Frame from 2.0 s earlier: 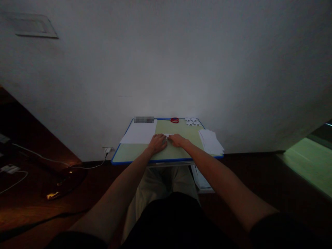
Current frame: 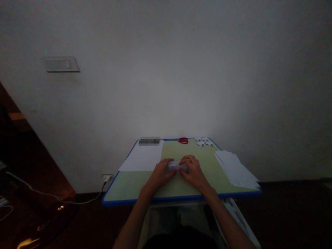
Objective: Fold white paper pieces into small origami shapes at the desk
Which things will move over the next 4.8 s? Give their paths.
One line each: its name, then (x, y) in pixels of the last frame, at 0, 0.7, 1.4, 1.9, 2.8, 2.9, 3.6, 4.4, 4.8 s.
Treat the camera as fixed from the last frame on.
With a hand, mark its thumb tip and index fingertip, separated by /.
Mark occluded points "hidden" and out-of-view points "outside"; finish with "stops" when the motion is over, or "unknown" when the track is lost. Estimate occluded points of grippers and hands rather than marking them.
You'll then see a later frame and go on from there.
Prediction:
folded white paper: (177, 166) (174, 163) (177, 173) (181, 177) (177, 172) (177, 171) (176, 172) (182, 170) (183, 169)
left hand: (175, 172)/(175, 161) (169, 155)/(166, 151) (182, 183)/(173, 168) (178, 179)/(176, 178) (172, 174)/(168, 158) (171, 173)/(168, 157) (178, 175)/(178, 162) (174, 172)/(177, 165) (174, 169)/(168, 158)
right hand: (182, 169)/(179, 165) (176, 166)/(181, 148) (181, 179)/(183, 170) (184, 180)/(186, 179) (184, 182)/(181, 174) (185, 180)/(181, 173) (181, 184)/(181, 170) (194, 173)/(190, 167) (197, 171)/(192, 164)

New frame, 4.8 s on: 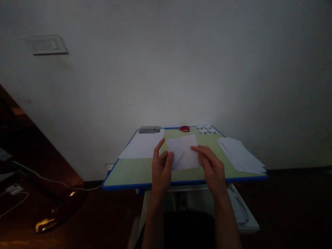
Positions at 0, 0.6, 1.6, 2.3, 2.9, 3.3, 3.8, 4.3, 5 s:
folded white paper: (183, 152) (182, 152) (187, 159) (186, 160) (183, 163) (182, 161) (186, 158) (186, 156) (188, 152)
left hand: (173, 152)/(167, 142) (179, 156)/(170, 145) (183, 159)/(181, 157) (184, 161)/(180, 160) (182, 157)/(180, 158) (177, 154)/(174, 151) (180, 156)/(180, 149) (188, 165)/(180, 148) (184, 158)/(176, 150)
right hand: (199, 154)/(193, 147) (194, 156)/(193, 149) (193, 156)/(193, 152) (193, 155)/(190, 149) (193, 161)/(183, 152) (197, 156)/(190, 152) (205, 148)/(212, 137) (201, 149)/(198, 145) (202, 148)/(199, 144)

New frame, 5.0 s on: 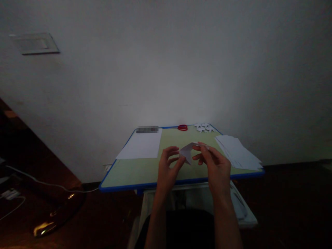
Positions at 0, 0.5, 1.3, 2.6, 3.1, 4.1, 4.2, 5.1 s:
folded white paper: (188, 151) (188, 150) (188, 152) (187, 175) (188, 169) (187, 164) (188, 160) (190, 150)
left hand: (184, 157)/(177, 149) (186, 157)/(179, 145) (176, 153)/(174, 150) (183, 162)/(183, 158) (184, 162)/(179, 152) (178, 159)/(179, 158) (178, 160)/(179, 160) (172, 157)/(165, 140)
right hand: (201, 147)/(198, 143) (205, 145)/(199, 143) (205, 148)/(207, 162) (198, 160)/(199, 159) (199, 154)/(198, 155) (198, 160)/(197, 157) (200, 160)/(199, 160) (205, 154)/(210, 141)

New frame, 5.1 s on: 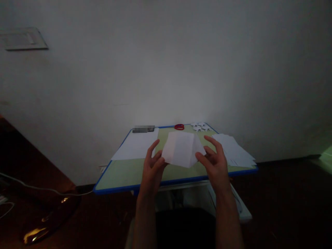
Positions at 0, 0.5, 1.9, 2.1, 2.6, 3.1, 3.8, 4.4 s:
folded white paper: (183, 149) (180, 161) (188, 156) (186, 167) (181, 168) (180, 165) (167, 152) (170, 151)
left hand: (165, 158)/(158, 140) (169, 157)/(158, 143) (180, 163)/(177, 156) (179, 167)/(178, 160) (177, 159)/(174, 157) (177, 156)/(175, 154) (159, 149)/(154, 151) (170, 155)/(156, 141)
right hand: (197, 153)/(203, 140) (194, 160)/(193, 150) (194, 157)/(197, 147) (192, 162)/(193, 153) (188, 162)/(183, 158) (190, 164)/(181, 159) (184, 155)/(192, 137) (180, 153)/(178, 143)

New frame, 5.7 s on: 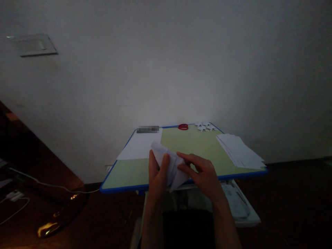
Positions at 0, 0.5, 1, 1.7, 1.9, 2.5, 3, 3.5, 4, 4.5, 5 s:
folded white paper: (172, 167) (169, 168) (173, 170) (172, 172) (172, 172) (175, 176) (185, 161) (181, 163) (182, 162) (183, 163) (184, 167)
left hand: (167, 153)/(163, 148) (150, 152)/(164, 144) (169, 157)/(164, 157) (159, 159)/(162, 160) (157, 157)/(160, 160) (163, 161)/(164, 164) (174, 162)/(175, 152) (178, 154)/(175, 153) (178, 153)/(166, 143) (180, 154)/(168, 147) (173, 155)/(171, 150)
right hand: (179, 165)/(175, 154) (181, 164)/(176, 155) (181, 165)/(174, 157) (184, 163)/(177, 157) (184, 163)/(178, 156) (187, 162)/(181, 157) (194, 157)/(193, 147) (189, 158)/(186, 153) (190, 157)/(187, 151) (190, 156)/(187, 152) (193, 158)/(189, 155)

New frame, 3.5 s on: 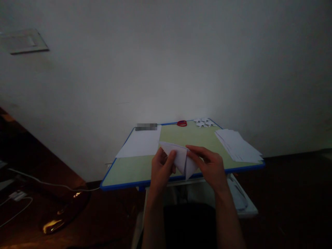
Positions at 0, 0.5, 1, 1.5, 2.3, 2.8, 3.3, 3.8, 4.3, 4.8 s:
folded white paper: (181, 158) (181, 157) (182, 159) (184, 162) (181, 164) (181, 168) (180, 171) (176, 165) (172, 166) (172, 161)
left hand: (177, 150)/(175, 149) (178, 149)/(165, 140) (180, 150)/(168, 143) (173, 151)/(170, 147) (161, 148)/(166, 148) (157, 149)/(162, 150) (154, 151)/(160, 150) (153, 148)/(158, 147) (149, 151)/(155, 149) (155, 149)/(159, 144)
right hand: (188, 154)/(185, 148) (189, 152)/(186, 147) (189, 151)/(186, 147) (192, 154)/(189, 150) (190, 157)/(183, 154) (189, 157)/(181, 153) (188, 157)/(182, 155) (186, 158)/(177, 152) (183, 161)/(174, 154) (185, 161)/(177, 152)

